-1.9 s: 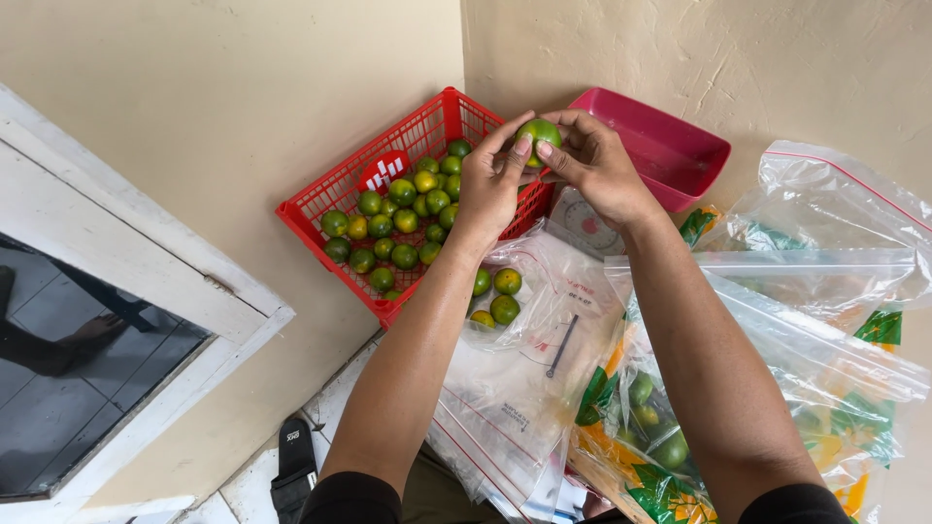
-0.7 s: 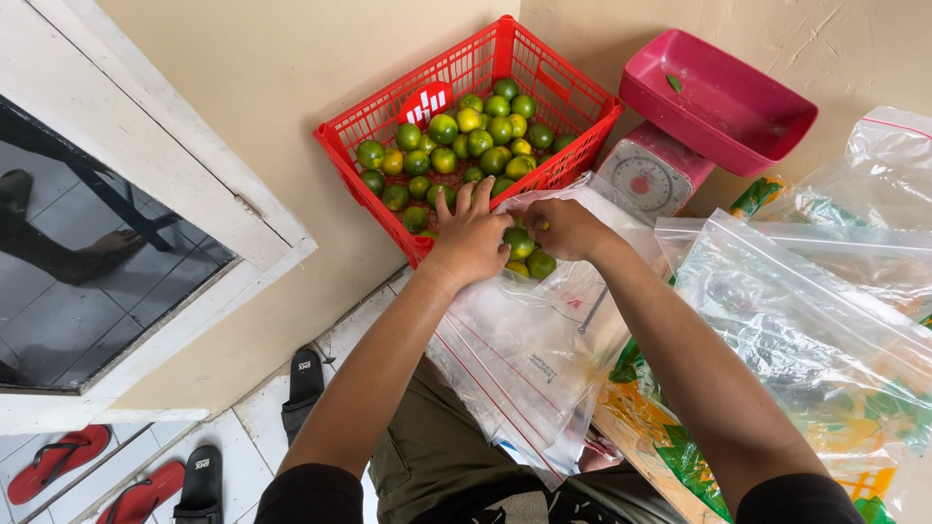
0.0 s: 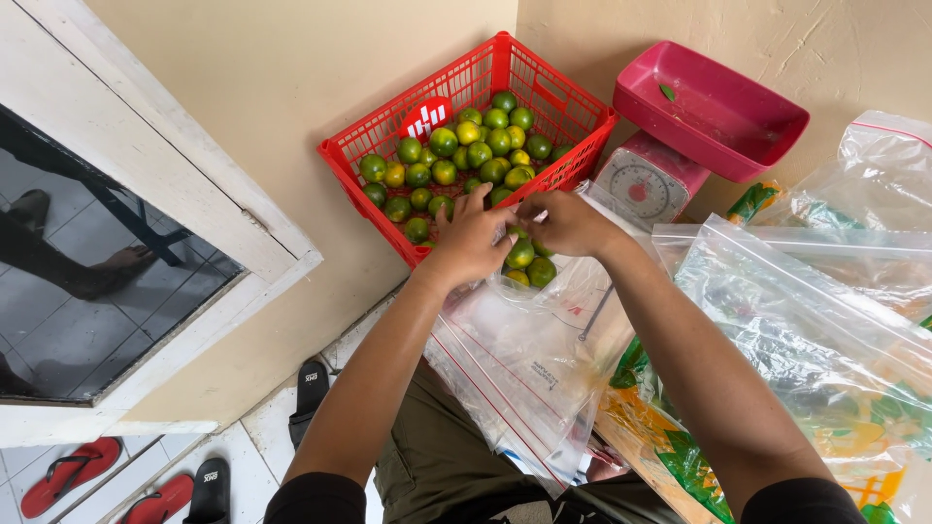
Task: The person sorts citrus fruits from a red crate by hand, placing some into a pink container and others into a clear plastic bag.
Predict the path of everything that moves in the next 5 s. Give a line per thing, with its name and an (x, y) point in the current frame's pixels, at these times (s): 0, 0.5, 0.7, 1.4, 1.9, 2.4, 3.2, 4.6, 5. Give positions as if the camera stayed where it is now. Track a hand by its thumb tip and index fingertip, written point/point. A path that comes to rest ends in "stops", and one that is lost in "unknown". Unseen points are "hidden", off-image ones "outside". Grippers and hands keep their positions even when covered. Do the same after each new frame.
yellow-green citrus fruit: hidden hidden hidden (456, 156) (481, 133) hidden hidden hidden hidden
green citrus fruit: hidden hidden hidden hidden (421, 145) (438, 155) (670, 67) (673, 92) (673, 92)
left hand: (514, 241)/(518, 224) (446, 187)/(444, 165) (452, 212)/(451, 187) (457, 204)/(454, 190) (415, 149)/(412, 122) (434, 157)/(431, 134) (643, 115)/(651, 78) (441, 166)/(445, 136) (420, 232)/(432, 200)
right hand: (522, 226)/(515, 220) (461, 168)/(449, 155) (464, 201)/(443, 181) (454, 164)/(460, 142) (489, 120)/(479, 108) (456, 173)/(453, 155) (669, 58)/(687, 51) (512, 112)/(498, 105) (488, 204)/(478, 177)

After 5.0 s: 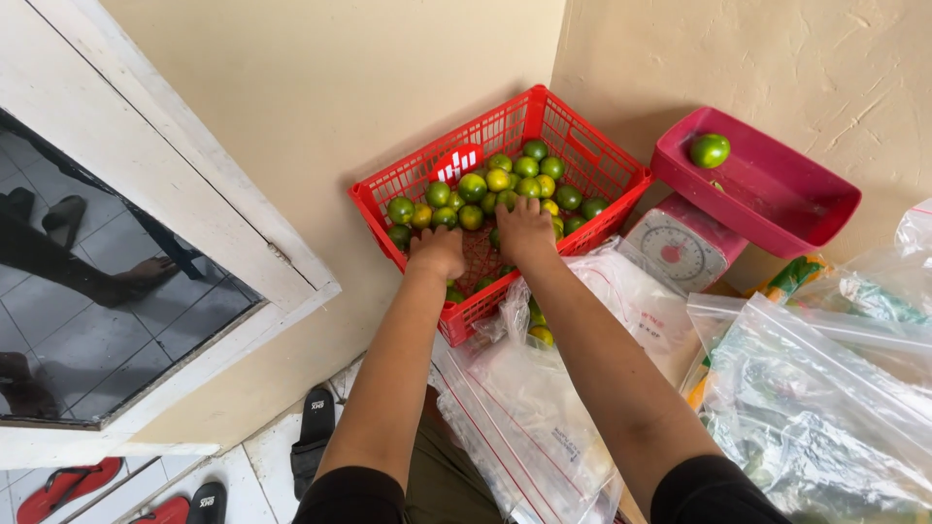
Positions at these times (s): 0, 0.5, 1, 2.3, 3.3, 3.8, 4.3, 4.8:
small green citrus fruit: hidden hidden (472, 215) (463, 198) (459, 193) (456, 199) hidden hidden
green citrus fruit: hidden hidden hidden hidden (487, 193) (487, 190) (515, 182) (694, 117)
left hand: (444, 266)/(458, 234) (436, 265)/(451, 230) (465, 219)/(461, 214) (455, 191)/(463, 178) (451, 185)/(459, 170) (464, 187)/(464, 176) (450, 243)/(443, 217) (656, 164)/(658, 110)
right hand: (515, 243)/(506, 215) (512, 234)/(507, 215) (500, 244)/(502, 219) (483, 246)/(495, 222) (493, 171)/(479, 177) (478, 189)/(486, 176) (503, 185)/(523, 164) (673, 122)/(699, 109)

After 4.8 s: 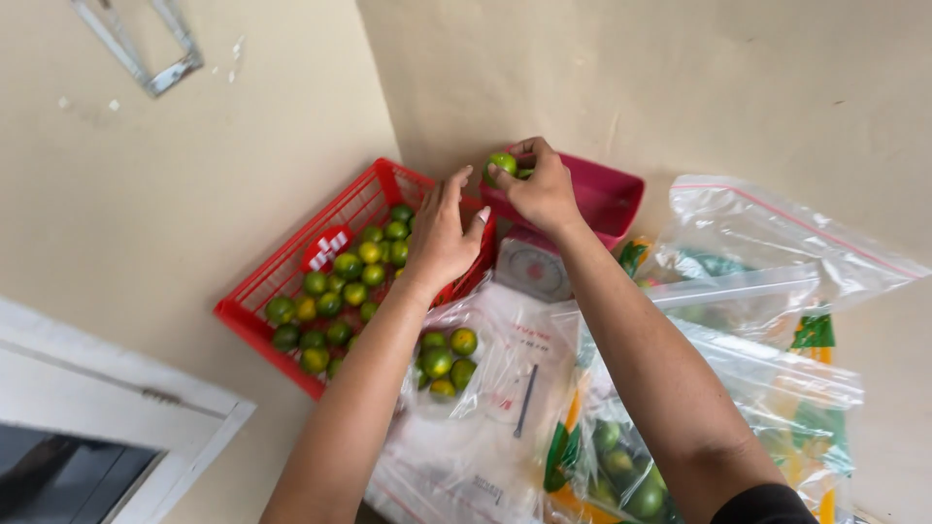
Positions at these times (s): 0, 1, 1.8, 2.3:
green citrus fruit: (501, 166) (555, 197) (559, 195) (563, 193)
left hand: (484, 212)/(469, 169) (551, 219)/(544, 203) (492, 208)/(491, 182) (347, 293)/(348, 276)
right hand: (491, 172)/(510, 154) (561, 196)/(555, 180) (515, 165)/(504, 157) (373, 259)/(363, 251)

